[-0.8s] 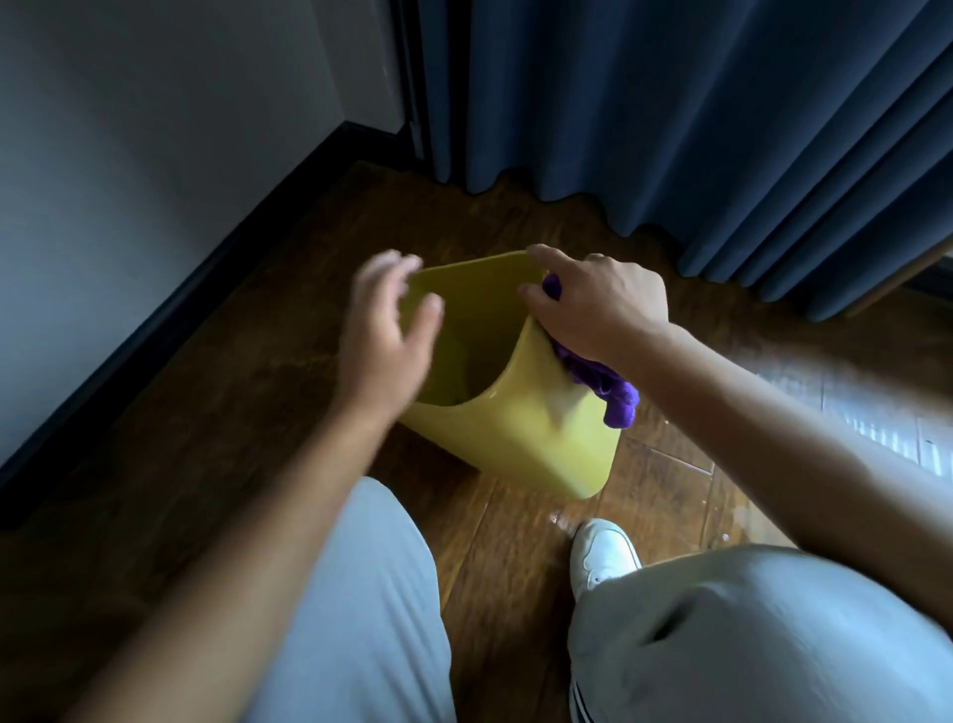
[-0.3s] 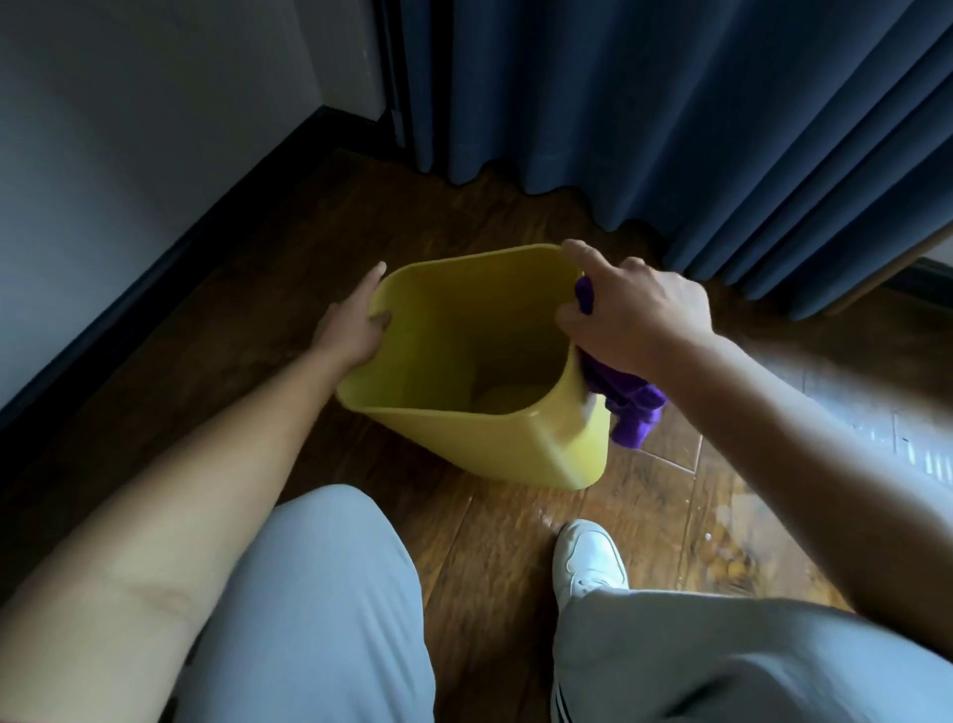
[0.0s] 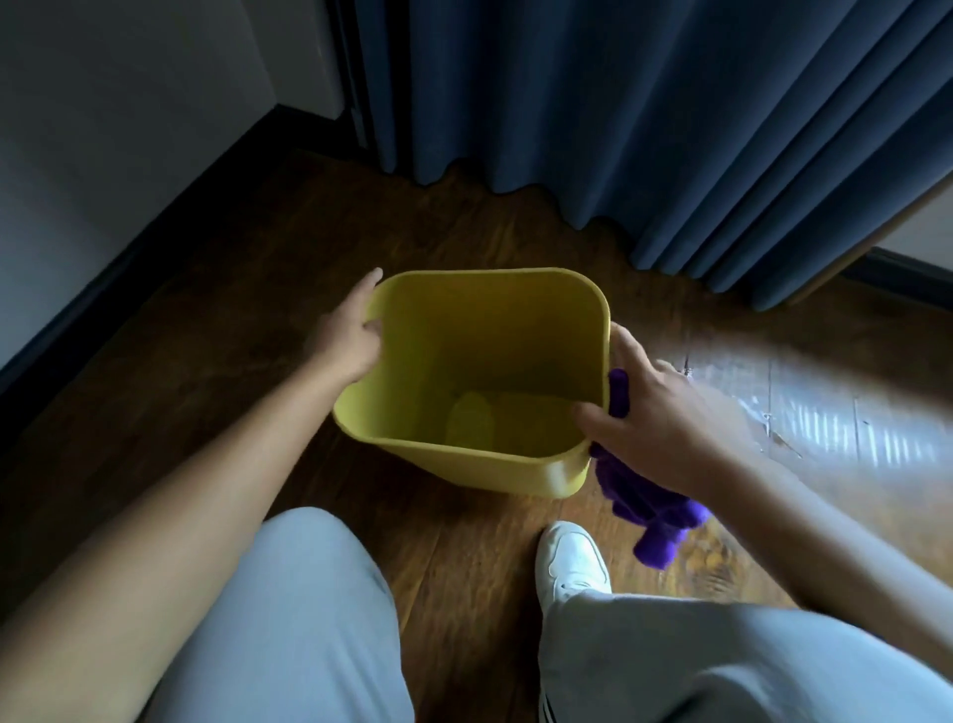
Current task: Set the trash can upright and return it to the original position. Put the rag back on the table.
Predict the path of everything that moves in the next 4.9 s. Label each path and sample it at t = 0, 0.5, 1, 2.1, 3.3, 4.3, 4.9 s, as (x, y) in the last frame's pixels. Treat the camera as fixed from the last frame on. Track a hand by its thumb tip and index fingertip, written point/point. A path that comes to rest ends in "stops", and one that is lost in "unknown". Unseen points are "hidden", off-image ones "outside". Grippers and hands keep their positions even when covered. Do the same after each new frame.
yellow plastic trash can: (476, 380) (493, 377) (405, 316) (312, 350) (323, 323) stops
purple rag: (648, 499) (651, 489) (579, 342) (467, 311) (544, 312) (658, 273) hidden
left hand: (370, 316)/(372, 265) (381, 311)/(392, 271) (267, 299)/(260, 235) (194, 401)/(149, 356) (497, 274)/(497, 265) (688, 212)/(673, 201) unknown
right hand: (571, 399)/(606, 315) (622, 384)/(629, 324) (541, 244)/(518, 199) (399, 231)/(395, 216) (587, 274)/(560, 243) (703, 300)/(688, 280) unknown

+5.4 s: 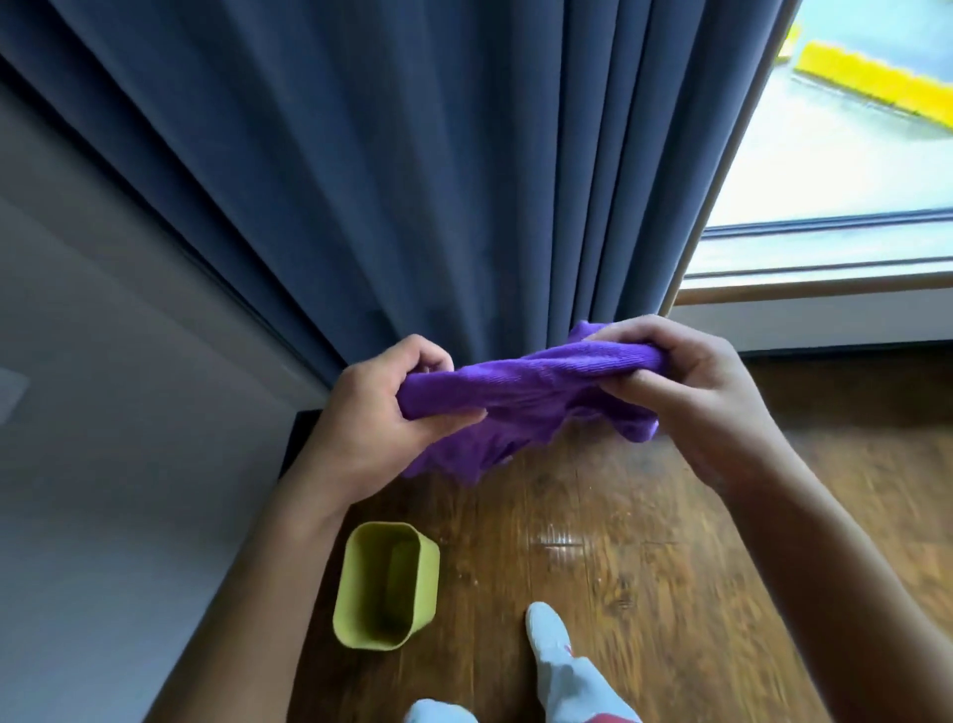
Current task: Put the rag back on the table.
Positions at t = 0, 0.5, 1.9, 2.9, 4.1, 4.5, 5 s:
purple rag: (524, 395) (545, 491) outside outside outside outside outside
left hand: (486, 417)/(451, 388) (465, 481)/(453, 479) outside outside outside outside outside
right hand: (600, 386)/(595, 354) (662, 438)/(676, 354) outside outside outside outside outside

